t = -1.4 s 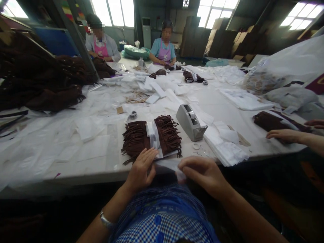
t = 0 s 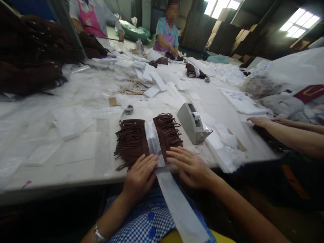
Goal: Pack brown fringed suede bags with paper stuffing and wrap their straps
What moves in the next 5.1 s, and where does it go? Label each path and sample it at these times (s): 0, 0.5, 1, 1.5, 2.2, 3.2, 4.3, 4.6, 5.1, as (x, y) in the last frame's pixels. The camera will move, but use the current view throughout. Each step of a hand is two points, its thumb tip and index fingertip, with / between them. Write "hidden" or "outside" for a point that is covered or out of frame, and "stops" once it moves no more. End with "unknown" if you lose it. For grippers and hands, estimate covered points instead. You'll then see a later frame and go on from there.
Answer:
long white wrapping strip: (165, 177) (163, 183) (159, 167) (153, 140) (151, 134) (153, 139) stops
left hand: (153, 170)/(159, 162) (152, 171)/(158, 163) (151, 175)/(155, 163) (153, 160)/(149, 147) (153, 156)/(159, 144) (154, 156)/(161, 141) (154, 156)/(161, 140) (153, 158)/(161, 140) (152, 158)/(161, 140)
right hand: (178, 167)/(164, 157) (169, 187)/(164, 189) (165, 160)/(160, 159) (154, 141)/(158, 144) (151, 136)/(156, 139) (208, 124)/(204, 127) (193, 138)/(188, 139) (154, 127)/(156, 127) (149, 123)/(147, 116)

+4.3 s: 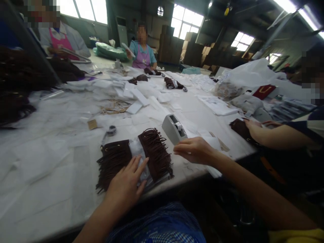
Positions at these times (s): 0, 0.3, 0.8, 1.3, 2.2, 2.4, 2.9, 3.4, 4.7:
left hand: (142, 178)/(148, 158) (141, 180)/(147, 159) (140, 181)/(148, 159) (143, 182)/(145, 165) (88, 163)/(87, 164) (117, 162)/(120, 151) (127, 197)/(133, 182) (129, 193)/(136, 182) (129, 178)/(130, 163)
right hand: (177, 152)/(173, 153) (138, 147)/(140, 145) (134, 142)/(131, 135) (143, 144)/(137, 141) (157, 179)/(152, 168) (155, 170)/(150, 160) (166, 178)/(160, 175) (153, 158)/(148, 151) (154, 145)/(151, 145)

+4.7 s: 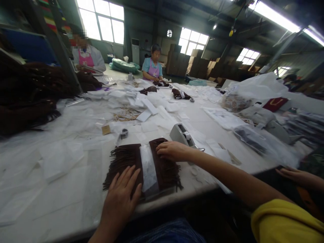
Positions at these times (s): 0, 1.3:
long white wrapping strip: (148, 169) (137, 168)
left hand: (138, 185)/(140, 169) (126, 216)/(121, 199)
right hand: (163, 154)/(160, 152) (142, 146)/(146, 147)

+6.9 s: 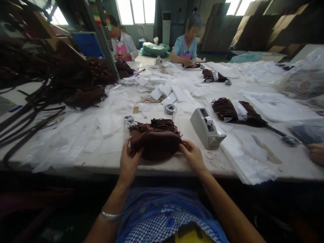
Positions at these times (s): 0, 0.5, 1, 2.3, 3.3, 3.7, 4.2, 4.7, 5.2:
left hand: (143, 148)/(132, 137) (132, 148)/(133, 143) (135, 149)/(131, 146) (151, 145)/(155, 143) (157, 151)/(162, 148) (155, 147)/(162, 143) (153, 162)/(164, 154) (152, 169)/(162, 161) (130, 171)/(134, 163)
right hand: (180, 145)/(179, 142) (178, 147)/(178, 144) (177, 146)/(179, 146) (175, 149)/(177, 142) (168, 145)/(163, 146) (159, 165)/(153, 159) (174, 156)/(171, 152) (175, 151)/(179, 138) (144, 142)/(140, 132)

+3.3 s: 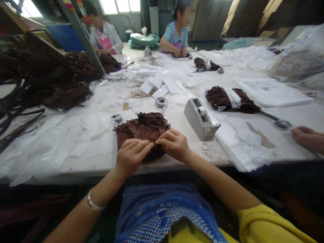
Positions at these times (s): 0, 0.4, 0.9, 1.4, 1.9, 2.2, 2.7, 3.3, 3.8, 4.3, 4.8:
brown fringed suede bag: (143, 135) (146, 135) (144, 135) (144, 140) (143, 139) (142, 138) (142, 141) (142, 140) (143, 139) (143, 139) (141, 142)
left hand: (148, 148)/(153, 144) (146, 145)/(153, 140) (146, 160)/(157, 151) (145, 168)/(155, 158) (120, 173)/(125, 164) (130, 152)/(118, 140) (121, 160)/(125, 161) (137, 155)/(139, 149) (154, 140)/(153, 131) (123, 138)/(125, 133) (137, 146)/(129, 136)
right hand: (159, 141)/(155, 143) (152, 163)/(145, 158) (168, 151)/(164, 148) (169, 146)/(172, 132) (135, 140)/(130, 130) (137, 134)/(134, 124) (138, 139)/(133, 127) (150, 121)/(146, 115) (155, 120)/(151, 113) (150, 124)/(145, 123) (148, 125)/(158, 111)

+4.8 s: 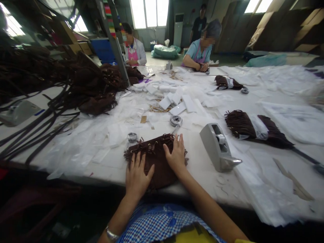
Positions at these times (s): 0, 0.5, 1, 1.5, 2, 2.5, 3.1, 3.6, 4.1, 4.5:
brown fringed suede bag: (156, 161) (156, 161) (154, 161) (154, 163) (154, 162) (155, 168) (159, 174) (160, 168) (162, 169) (159, 173)
left hand: (152, 165)/(145, 152) (154, 163)/(159, 159) (153, 164)/(156, 155) (123, 167)/(121, 159) (164, 179)/(163, 164) (160, 195)/(165, 177) (154, 178)/(158, 173) (167, 158)/(169, 165) (165, 162)/(165, 165) (165, 162)/(166, 164)
right hand: (165, 146)/(176, 134) (161, 154)/(157, 155) (169, 149)/(165, 142) (166, 149)/(161, 144) (163, 168)/(157, 156) (176, 179)/(169, 171) (159, 159)/(161, 168) (169, 169)/(167, 171) unknown

